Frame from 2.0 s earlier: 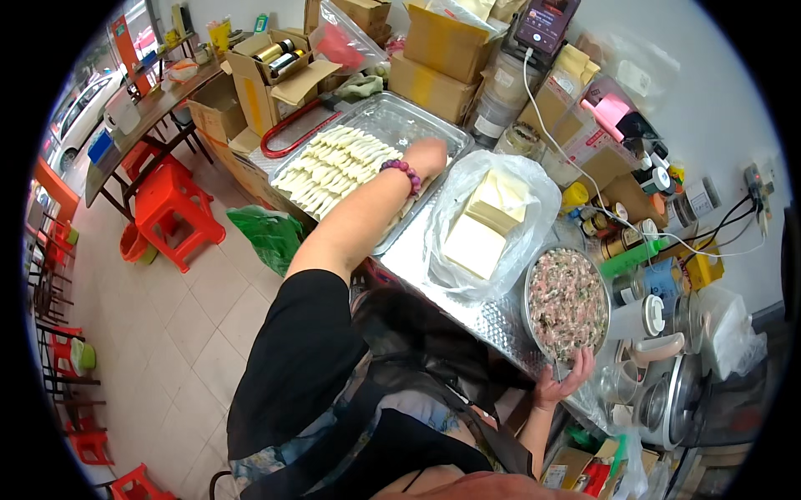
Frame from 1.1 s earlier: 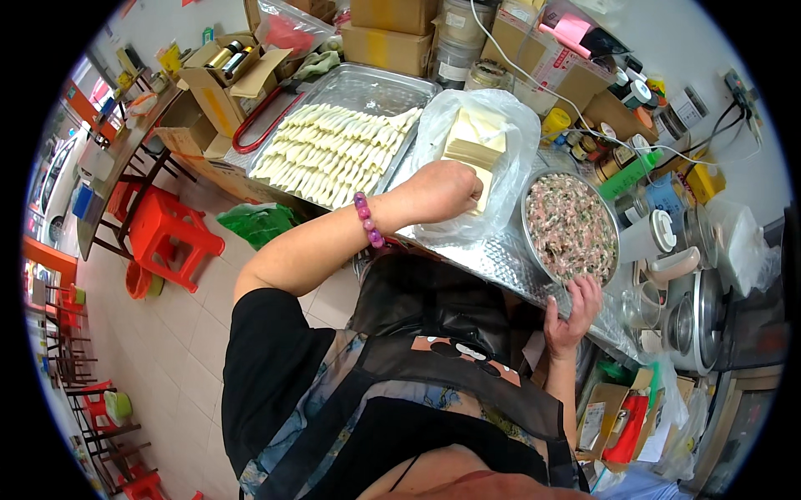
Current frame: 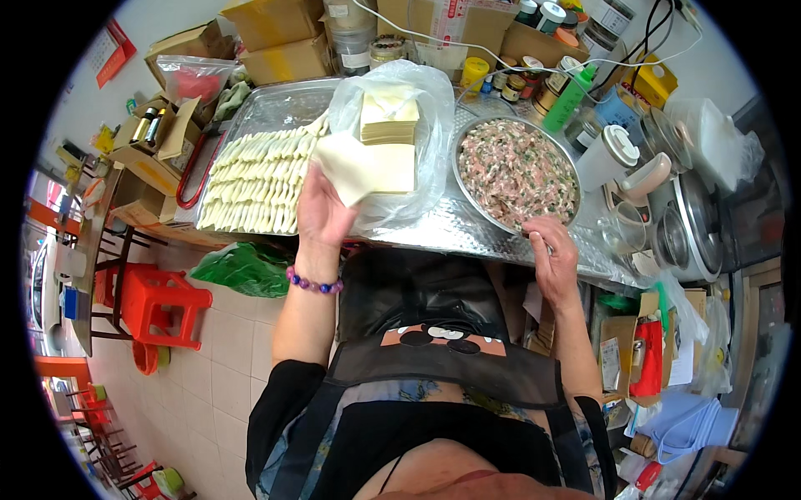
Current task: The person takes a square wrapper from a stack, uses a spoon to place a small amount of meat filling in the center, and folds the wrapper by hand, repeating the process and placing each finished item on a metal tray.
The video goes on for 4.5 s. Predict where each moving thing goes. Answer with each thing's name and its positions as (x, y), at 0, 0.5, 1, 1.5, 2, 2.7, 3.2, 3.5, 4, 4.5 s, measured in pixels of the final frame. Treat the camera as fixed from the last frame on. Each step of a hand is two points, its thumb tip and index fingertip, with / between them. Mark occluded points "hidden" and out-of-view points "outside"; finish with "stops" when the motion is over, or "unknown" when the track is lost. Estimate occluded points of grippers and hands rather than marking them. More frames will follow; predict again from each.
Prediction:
metal spoon: (532, 230) (525, 201) (514, 233) (473, 243) (493, 251) (490, 245) (520, 215) (513, 227) (499, 267) (529, 250)
square dough wrapper: (347, 167) (452, 244) (470, 242) (460, 232) (464, 230) (469, 250) (462, 235) (478, 246) (472, 247) (440, 201)
left hand: (314, 163)/(339, 141) (439, 222)/(457, 218) (447, 217)/(474, 214) (436, 207)/(467, 205) (429, 207)/(465, 203) (442, 222)/(475, 224) (428, 213)/(464, 208) (438, 226)/(474, 216) (457, 254)/(480, 237) (398, 208)/(424, 194)
right hand: (533, 233)/(530, 227) (555, 221)/(548, 218) (539, 235)/(526, 234) (495, 289)/(490, 271) (505, 274)/(503, 257) (543, 237)/(528, 236) (526, 238)/(527, 226) (490, 270)/(487, 253) (478, 256)/(489, 254) (521, 248)/(531, 232)

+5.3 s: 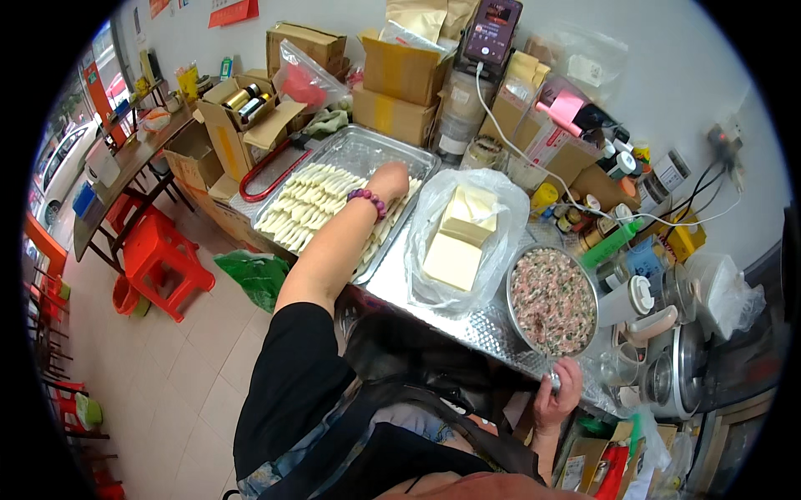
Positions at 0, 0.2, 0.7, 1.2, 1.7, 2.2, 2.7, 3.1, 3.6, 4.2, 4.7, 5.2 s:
metal spoon: (552, 372) (549, 365) (543, 360) (543, 361) (546, 353) (554, 349) (551, 337) (543, 342) (540, 351) (501, 348) (493, 346) (506, 353)
square dough wrapper: (452, 262) (452, 262) (452, 262) (459, 252) (453, 230) (484, 338) (498, 349) (502, 350) (507, 351) (493, 332) (493, 339) (498, 335)
left hand: (399, 182)/(400, 183) (411, 169)/(410, 166) (456, 275)/(458, 258) (459, 280)/(455, 277) (444, 219)/(448, 222) (480, 322)/(493, 317) (484, 322)/(504, 325) unknown
right hand: (549, 375)/(559, 366) (543, 369)/(554, 359) (538, 363)/(547, 352) (537, 364)/(548, 352) (545, 358)/(551, 345) (559, 351)/(561, 344) (557, 338)/(555, 332) (566, 353)/(560, 350) (559, 360)/(551, 357) (506, 391)/(507, 376) (502, 389)/(505, 374) (532, 381)/(530, 372)

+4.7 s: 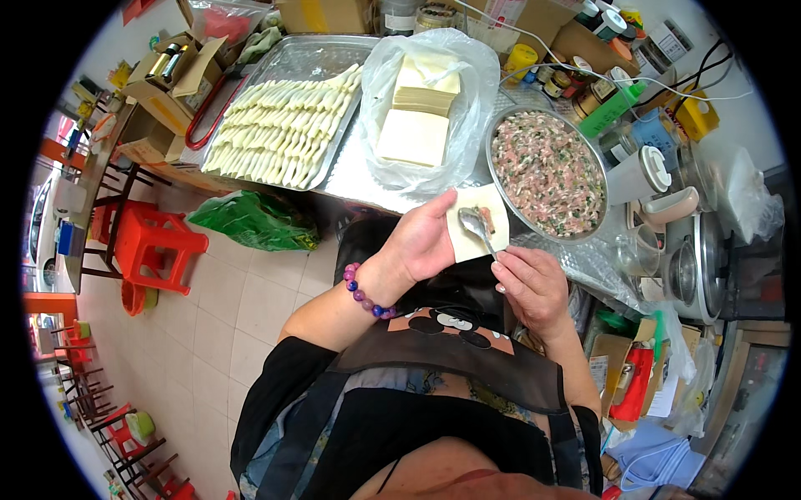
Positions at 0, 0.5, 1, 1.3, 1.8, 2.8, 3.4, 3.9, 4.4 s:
metal spoon: (481, 231) (497, 239) (514, 226) (546, 216) (544, 221) (559, 246) (556, 252) (556, 252) (551, 245)
square dough wrapper: (477, 222) (483, 217) (494, 224) (490, 220) (496, 226) (475, 208) (335, 54) hidden hidden
left hand: (452, 188)/(488, 194) (457, 189)/(492, 191) (473, 195)/(504, 195) (469, 192)/(502, 193) (464, 196)/(507, 196) (464, 212)/(489, 198) (332, 63)/(327, 64) (357, 53)/(356, 45) (429, 160)/(425, 154)
right hand: (501, 285)/(499, 266) (535, 272)/(530, 260) (536, 271)/(537, 258) (554, 240)/(555, 230) (515, 252)/(521, 233) (549, 241)/(565, 226) (564, 248)/(596, 229) (560, 246)/(592, 226) (543, 241)/(557, 226)

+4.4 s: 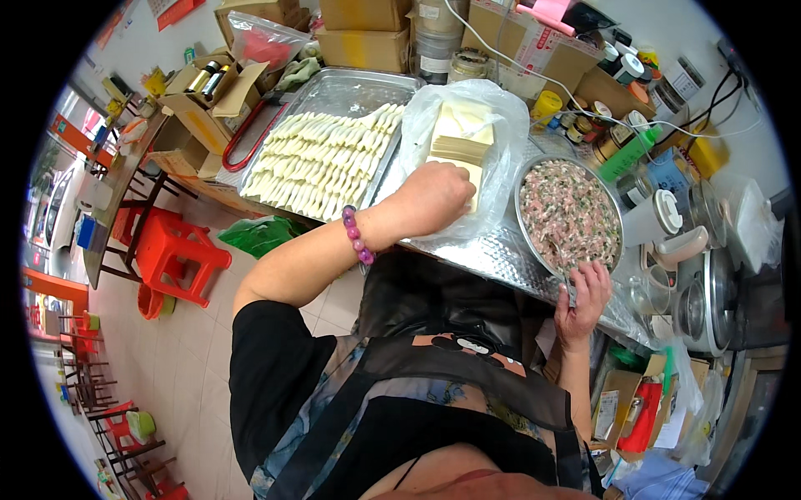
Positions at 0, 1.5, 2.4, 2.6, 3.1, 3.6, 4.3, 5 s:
metal spoon: (569, 287) (574, 274) (537, 274) (510, 280) (561, 271) (535, 286) (541, 295) (566, 264)
square dough wrapper: (461, 182) (515, 270) (500, 257) (501, 258) (517, 278) (521, 277) (517, 295) (509, 279)
left hand: (463, 206)/(459, 200) (498, 243)/(521, 245) (477, 231)/(509, 232) (476, 233)/(506, 233) (501, 251)/(523, 252) (504, 252)/(528, 251) (503, 261)/(531, 268) (488, 249)/(521, 250)
right hand: (562, 284)/(576, 270) (599, 284)/(586, 281) (541, 323)/(545, 309) (517, 327)/(517, 312) (581, 292)/(579, 285) (541, 327)/(544, 313) (582, 301)/(567, 295) (565, 281)/(570, 271)

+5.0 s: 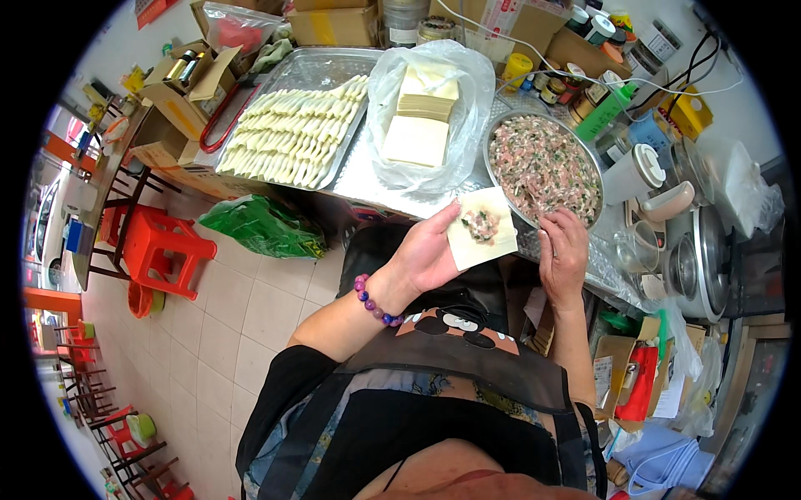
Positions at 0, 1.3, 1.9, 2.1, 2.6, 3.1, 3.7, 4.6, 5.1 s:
metal spoon: (541, 212) (492, 245) (551, 240) (551, 240) (551, 240) (551, 240) (551, 240) (555, 244) (547, 218)
square dough wrapper: (481, 227) (455, 221) (325, 60) (339, 73) (338, 76) (338, 76) hidden hidden hidden
square dough wrapper: (414, 141) (414, 141) (414, 141) (414, 141) (414, 141) (414, 141) (429, 145) (389, 118) (477, 250)
left hand: (458, 200)/(493, 201) (438, 203)/(464, 204) (327, 71)/(326, 71) (335, 82)/(332, 82) (383, 82)/(384, 76) (424, 164)/(430, 145) (428, 157)/(427, 151) (364, 103)/(390, 95) (475, 228)/(493, 228)
right hand: (543, 233)/(547, 221) (489, 247)/(496, 236) (557, 254)/(556, 250) (587, 247)/(587, 242) (589, 241)/(590, 236) (587, 238)/(589, 234) (583, 232)/(584, 234) (556, 254)/(566, 242) (551, 226)/(551, 215)

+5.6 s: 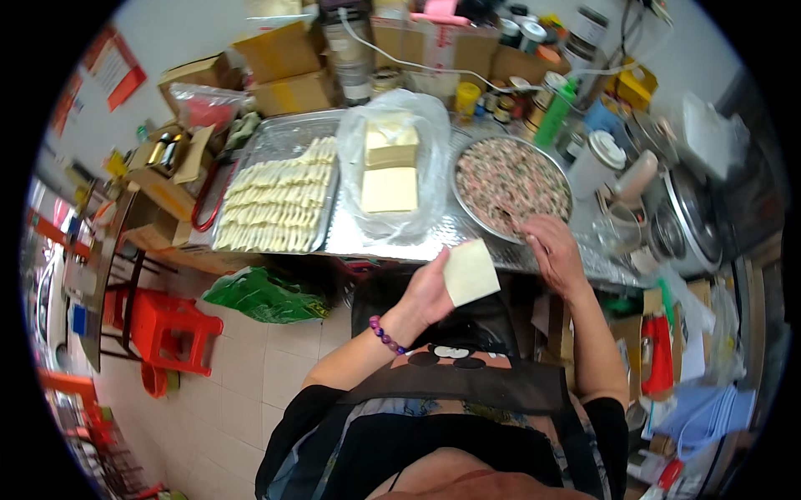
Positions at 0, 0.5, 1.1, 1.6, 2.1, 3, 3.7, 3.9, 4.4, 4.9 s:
metal spoon: (513, 224) (542, 235) (516, 238) (475, 255) (488, 254) (507, 265) (497, 234) (490, 241) (516, 223) (514, 233)
square dough wrapper: (471, 272) (458, 264) (473, 256) (471, 248) (469, 251) (481, 263) (465, 239) (473, 242) (478, 246) (483, 250)
left hand: (445, 246)/(476, 244) (431, 243)/(457, 239) (448, 231)/(472, 226) (444, 226)/(470, 221) (442, 228)/(472, 224) (452, 234)/(486, 233) (433, 216)/(465, 211) (441, 220)/(470, 214) unknown
right hand: (533, 238)/(529, 226) (553, 241)/(552, 232) (542, 234)/(528, 235) (500, 298)/(492, 282) (534, 254)/(519, 251) (520, 285)/(516, 272) (525, 276)/(521, 261) (517, 278)/(514, 264) (530, 246)/(527, 237) (503, 269)/(501, 250)

